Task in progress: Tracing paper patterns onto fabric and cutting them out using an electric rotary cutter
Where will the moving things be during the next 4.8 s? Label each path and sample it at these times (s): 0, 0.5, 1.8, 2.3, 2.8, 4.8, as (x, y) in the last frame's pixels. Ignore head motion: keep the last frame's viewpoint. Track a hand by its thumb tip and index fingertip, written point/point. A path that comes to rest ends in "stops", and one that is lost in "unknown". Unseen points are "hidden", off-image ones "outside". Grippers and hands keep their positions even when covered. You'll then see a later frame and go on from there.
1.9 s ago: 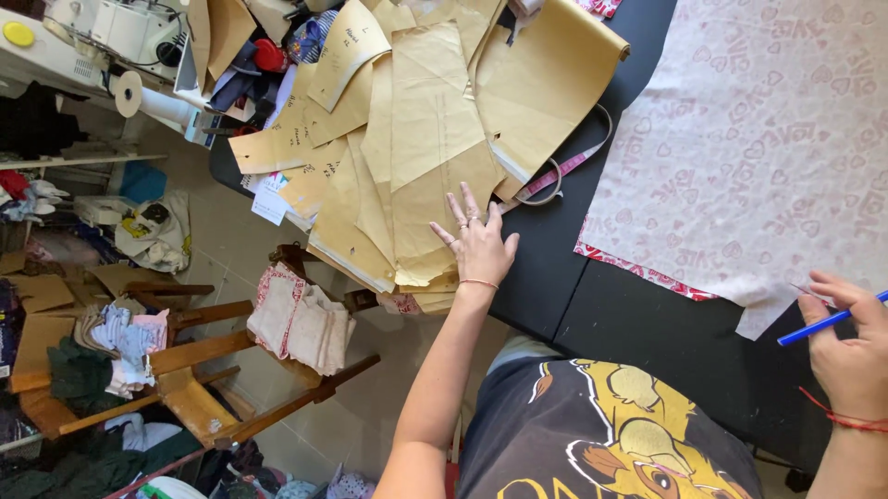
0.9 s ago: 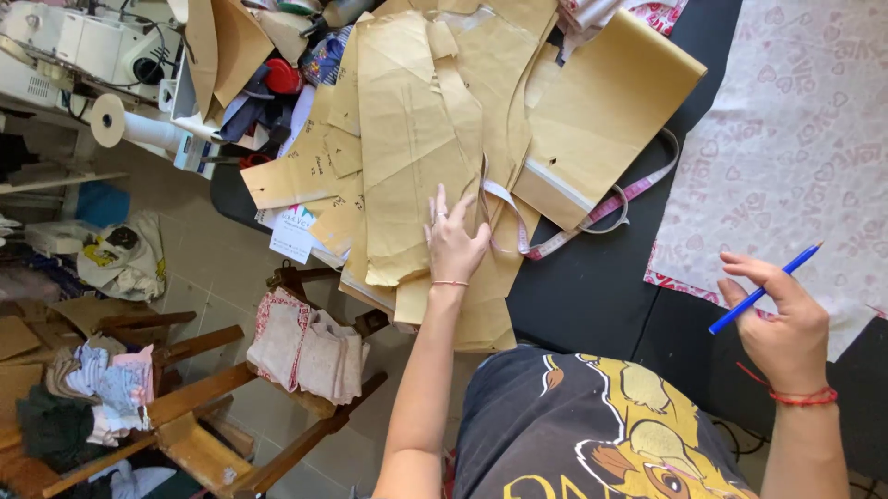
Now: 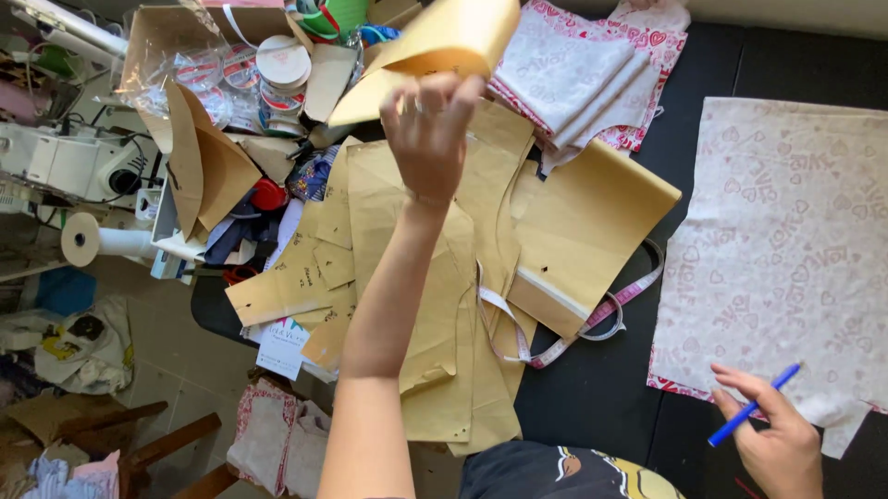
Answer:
blue pen: (755, 405) (611, 345) (766, 384) (887, 363) outside hidden
long tapered paper sleeve pattern: (437, 53) (525, 330) (709, 329) (681, 341) (705, 356) (672, 240)
left hand: (443, 80)/(472, 79) (572, 374)/(579, 366) (543, 356)/(536, 342) (546, 366)/(545, 367) (565, 393)/(560, 399) (534, 300)/(524, 289)
right hand: (716, 395)/(718, 381) (563, 373)/(600, 299) (733, 352)/(755, 356) (814, 353)/(869, 333) outside outside

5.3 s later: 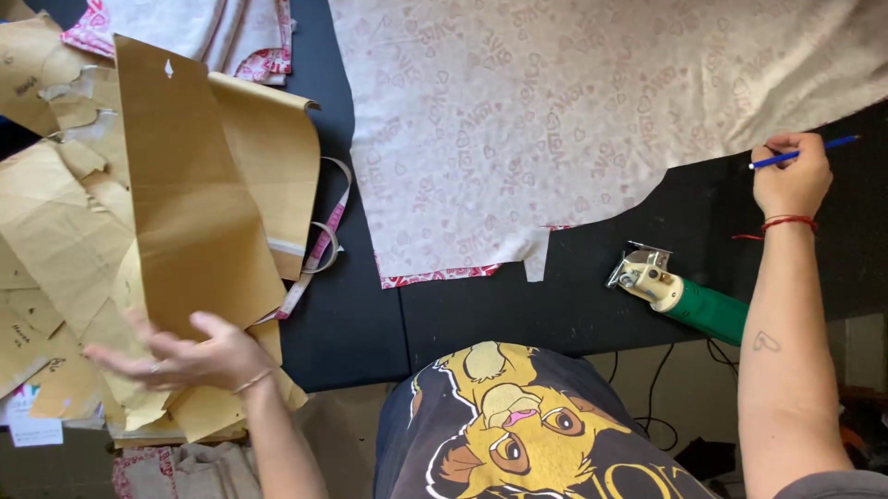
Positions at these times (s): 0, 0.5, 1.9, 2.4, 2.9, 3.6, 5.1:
blue pen: (802, 152) (804, 118) hidden hidden (735, 59) (587, 64) (608, 130)
taped paper bodice pattern: (275, 166) (275, 166) (275, 166) (275, 166) (275, 166) (275, 166) (485, 152)
pink heart-print fabric length: (555, 104) (561, 112) (558, 104) (547, 70) (546, 89) (466, 26) (466, 26)
left hand: (196, 330)/(153, 316) (405, 247)/(371, 237) (350, 152)/(350, 141) (342, 79)/(349, 76) (404, 85)/(369, 47) (428, 178)/(389, 143) (506, 209)/(531, 190)
right hand: (761, 154)/(776, 144) (780, 107)/(797, 116) unknown

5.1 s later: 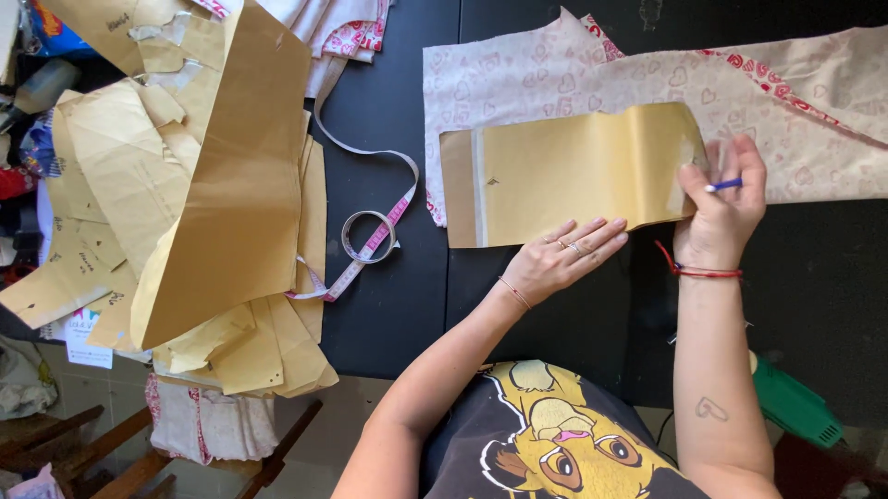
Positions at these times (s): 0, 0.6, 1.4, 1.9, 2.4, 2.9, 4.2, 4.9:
blue pen: (726, 184) (739, 168) (733, 169) (736, 173) (741, 174) (743, 177) (462, 93) (562, 80)
taped paper bodice pattern: (572, 173) (589, 151) (589, 153) (590, 162) (594, 162) (593, 164) (578, 157) (578, 157)
left hand: (587, 248)/(622, 236) (572, 226)/(605, 213) (615, 187)/(632, 141) (641, 208)/(652, 147) (644, 211)/(652, 151) (649, 215)/(661, 153) (642, 198)/(639, 137) (641, 200)/(646, 151)
right hand: (688, 168)/(736, 139) (696, 156)/(735, 128) (695, 162)/(725, 128) (701, 166)/(728, 131) (704, 167)/(735, 134) (703, 174)/(740, 136) (451, 120)/(452, 116) (547, 85)/(544, 82)

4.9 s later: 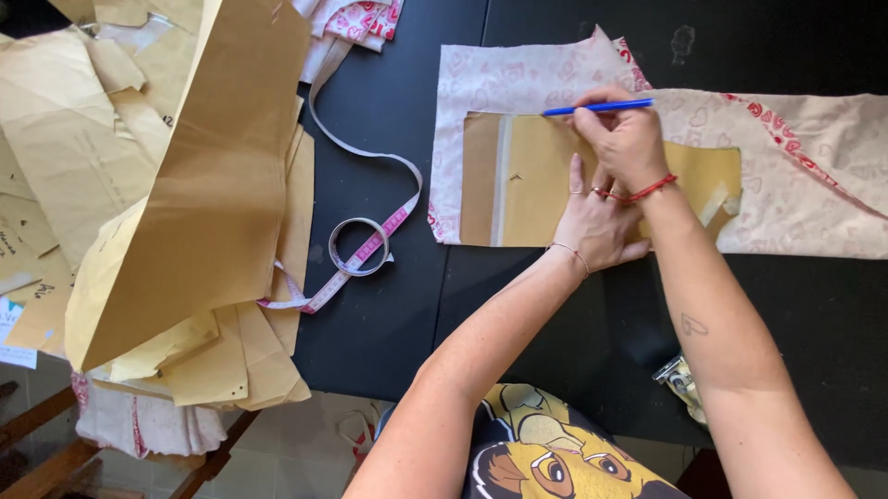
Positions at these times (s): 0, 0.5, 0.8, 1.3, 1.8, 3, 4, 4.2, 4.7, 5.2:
blue pen: (597, 108) (695, 146) (766, 165) (767, 188) (754, 257) (752, 266) (733, 257) (732, 256) (709, 252) (682, 280)
left hand: (653, 241)/(664, 192) (656, 242)/(686, 190) (660, 239)/(685, 190) (677, 232)/(720, 183) (685, 200)/(735, 183) (674, 255)/(697, 183) (675, 260)/(692, 186) (684, 246)/(689, 186) (673, 234)/(693, 184) (671, 238)/(691, 183)
right hand: (580, 111)/(577, 107) (690, 139)/(693, 134) (768, 157)/(770, 152) (791, 176)/(793, 171) (785, 247)/(788, 236) (790, 258)/(799, 244) (768, 248)/(775, 233) (762, 251)/(779, 231) (743, 245)/(761, 230) (714, 271)/(722, 259)

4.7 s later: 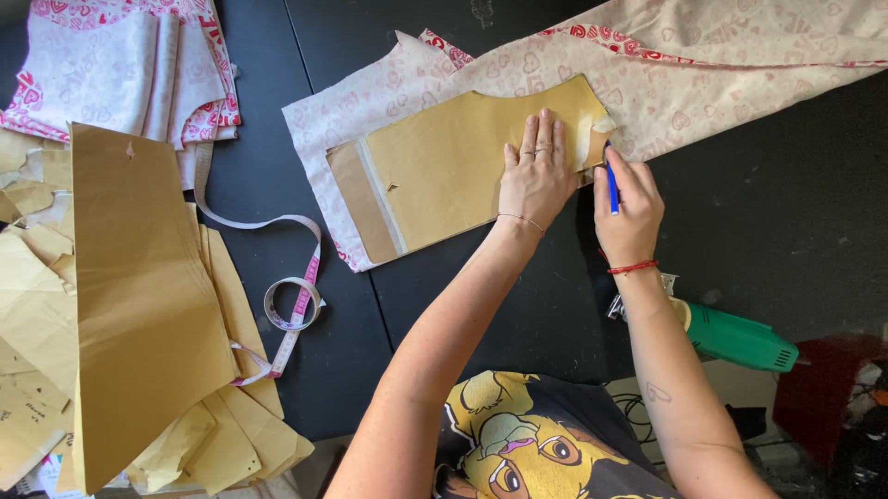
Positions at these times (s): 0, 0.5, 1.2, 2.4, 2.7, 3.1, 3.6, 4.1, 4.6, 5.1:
blue pen: (610, 177) (597, 214) (611, 251) (621, 241) stops
taped paper bodice pattern: (466, 169) (466, 169) (528, 198) outside outside outside outside outside hidden hidden
left hand: (569, 175)/(558, 124) (570, 180)/(557, 125) (549, 250)/(548, 254) outside outside outside outside outside (600, 484)/(599, 447) (508, 318)/(512, 313)
right hand: (599, 167)/(605, 147) (582, 203)/(584, 189) (606, 296)/(657, 213) outside outside outside outside outside (724, 414)/(768, 398) (689, 352)/(692, 334)

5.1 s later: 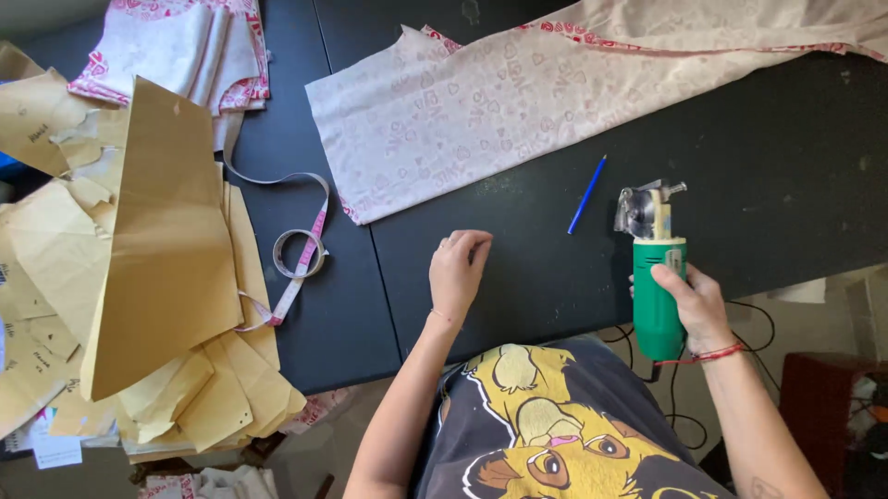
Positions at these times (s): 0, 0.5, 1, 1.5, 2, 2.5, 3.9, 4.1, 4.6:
green electric rotary cutter: (656, 274) (612, 199) (608, 180) (595, 158) (618, 144) (611, 102) (431, 286) (404, 278) (383, 237)
left hand: (489, 247)/(492, 242) (543, 148)/(553, 121) (540, 146)/(548, 126) (536, 143)/(543, 129) (530, 144)/(539, 134) (531, 142)/(539, 132) (336, 217)/(336, 214) (319, 216)/(323, 219) (318, 216)/(321, 218)
right hand: (645, 271)/(649, 262) (584, 190)/(619, 181) (570, 166)/(604, 161) (549, 139)/(586, 140) (585, 131)/(601, 124) (580, 96)/(585, 85) (385, 288)/(419, 267) (350, 282)/(394, 263) (327, 240)/(372, 227)

